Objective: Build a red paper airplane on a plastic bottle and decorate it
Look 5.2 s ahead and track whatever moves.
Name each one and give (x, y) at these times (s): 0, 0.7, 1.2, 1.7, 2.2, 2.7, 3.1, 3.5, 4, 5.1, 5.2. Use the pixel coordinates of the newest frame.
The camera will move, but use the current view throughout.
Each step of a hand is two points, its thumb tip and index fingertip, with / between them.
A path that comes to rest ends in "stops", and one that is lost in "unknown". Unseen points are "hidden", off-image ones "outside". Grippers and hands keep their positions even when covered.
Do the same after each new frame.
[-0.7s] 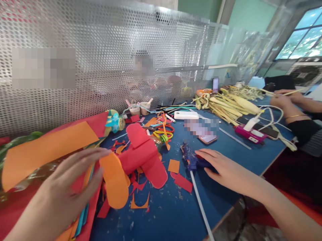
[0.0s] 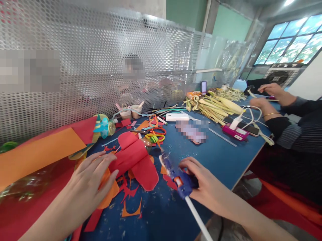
red paper bottle airplane with orange tail: (128, 159) (128, 158) (130, 164) stops
blue hot glue gun: (179, 177) (156, 186) (154, 193) (145, 203) (142, 202) (142, 192) (136, 197) (141, 191) (141, 191) (156, 179) (159, 177)
left hand: (112, 174)/(116, 161) (111, 174)/(121, 171) (120, 173)/(121, 163) (119, 177)/(119, 167) (115, 171)/(118, 171) (114, 171)/(120, 170) (116, 170)/(121, 170) (114, 170)/(120, 169) (114, 170)/(120, 169) stops
right hand: (181, 186)/(177, 175) (161, 199)/(157, 187) (159, 206)/(151, 194) (149, 209)/(144, 201) (149, 208)/(141, 198) (150, 197)/(144, 192) (147, 201)/(141, 201) (151, 197)/(146, 196) (153, 194)/(148, 196) (168, 190)/(161, 186) (169, 188)/(162, 184)

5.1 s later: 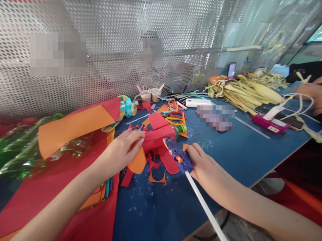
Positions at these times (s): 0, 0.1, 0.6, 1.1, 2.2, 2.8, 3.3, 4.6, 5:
blue hot glue gun: (179, 155) (181, 154) (189, 153) (206, 150) (205, 161) stops
left hand: (143, 140)/(145, 140) (143, 140)/(145, 139) (143, 140)/(145, 141) (144, 140)/(145, 142) (145, 143)/(145, 135) (145, 142)/(146, 136) (147, 145)/(146, 134) (141, 145)/(143, 126) (139, 146)/(138, 124)
right hand: (190, 166)/(184, 162) (190, 165)/(185, 160) (200, 161)/(191, 156) (218, 160)/(210, 153) (167, 134)/(164, 129) (165, 135)/(159, 130) (170, 134)/(165, 128) (143, 143)/(148, 136) (146, 143)/(149, 137)

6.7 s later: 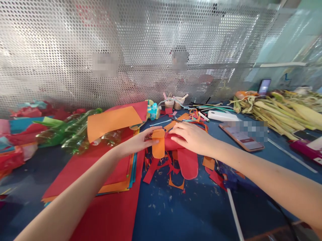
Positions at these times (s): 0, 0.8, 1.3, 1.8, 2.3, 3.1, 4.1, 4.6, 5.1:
blue hot glue gun: (229, 177) (229, 177) (229, 177) (229, 177) (229, 177) (229, 177) (229, 177) (229, 177) (228, 170)
left hand: (161, 140)/(164, 131) (161, 135)/(163, 132) (161, 134)/(162, 132) (163, 133)/(163, 131) (161, 132)/(162, 129) (161, 131)/(161, 127) (158, 141)/(159, 130) (162, 153)/(160, 132) unknown
right hand: (173, 137)/(169, 135) (169, 134)/(169, 134) (176, 135)/(176, 135) (176, 135)/(176, 136) (176, 135)/(176, 136) (176, 136)/(176, 136) (168, 134)/(171, 133) (187, 136)/(186, 135) (235, 184)/(232, 162)

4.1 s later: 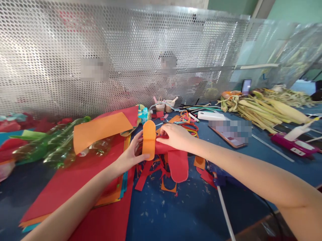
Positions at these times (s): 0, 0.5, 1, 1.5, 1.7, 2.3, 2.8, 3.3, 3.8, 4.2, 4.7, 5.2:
red paper bottle airplane with orange tail: (163, 145) (168, 145) (163, 140) (159, 136) (158, 135) (157, 137) (158, 137) (158, 137) (148, 133) (143, 129) (147, 129) (142, 128)
blue hot glue gun: (218, 175) (218, 175) (217, 169) (215, 148) (209, 146) hidden hidden (208, 147) stops
left hand: (149, 147)/(149, 135) (153, 159)/(151, 137) unknown
right hand: (158, 139)/(162, 137) (178, 139)/(176, 138) (225, 182)/(221, 160) (224, 157)/(217, 148) (216, 152)/(211, 146) (193, 151)/(187, 143) (176, 151)/(171, 148) (181, 157)/(175, 162) (188, 135)/(184, 136) (193, 128)/(190, 131) (169, 140)/(166, 137) (181, 135)/(174, 133)

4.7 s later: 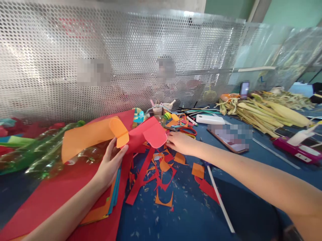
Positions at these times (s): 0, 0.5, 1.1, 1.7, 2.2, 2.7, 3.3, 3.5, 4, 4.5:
red paper bottle airplane with orange tail: (142, 134) (137, 133) (140, 134) (154, 146) (156, 153) (164, 151) stops
white marker pen: (169, 138) (168, 140) (166, 150) (207, 164) (204, 132) (225, 147) (220, 157) (226, 154) (223, 150) (223, 160)
left hand: (121, 141)/(121, 138) (117, 142)/(118, 137) (119, 143)/(120, 138) (137, 157)/(134, 138) (133, 169)/(131, 139) (167, 189)/(168, 179) (202, 167)/(196, 174) (199, 170)/(193, 187) (174, 148)/(165, 159) (158, 120)/(156, 115)
right hand: (165, 145)/(163, 143) (178, 141)/(171, 138) (178, 154)/(176, 155) (208, 153)/(203, 154) (203, 124)/(206, 132) (204, 132)/(199, 143) (198, 140)/(193, 151) (201, 138)/(195, 148) (204, 133)/(203, 145) (202, 138)/(200, 152)

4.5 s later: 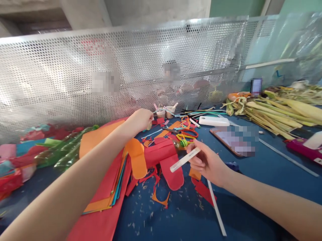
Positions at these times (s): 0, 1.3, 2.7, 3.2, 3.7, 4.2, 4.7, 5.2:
white marker pen: (185, 159) (180, 175) (192, 162) (188, 168) (186, 171) (186, 172) (189, 170) (194, 165)
left hand: (157, 123)/(156, 118) (176, 185)/(179, 199) (164, 202)/(179, 194) (158, 203)/(180, 192) (162, 199)/(180, 193) stops
right hand: (193, 140)/(191, 153) (173, 179)/(175, 179) (181, 163)/(187, 164) (178, 168)/(182, 170) (177, 173)/(181, 174) (176, 173)/(180, 175) (179, 171)/(185, 173) (187, 166)/(190, 168)

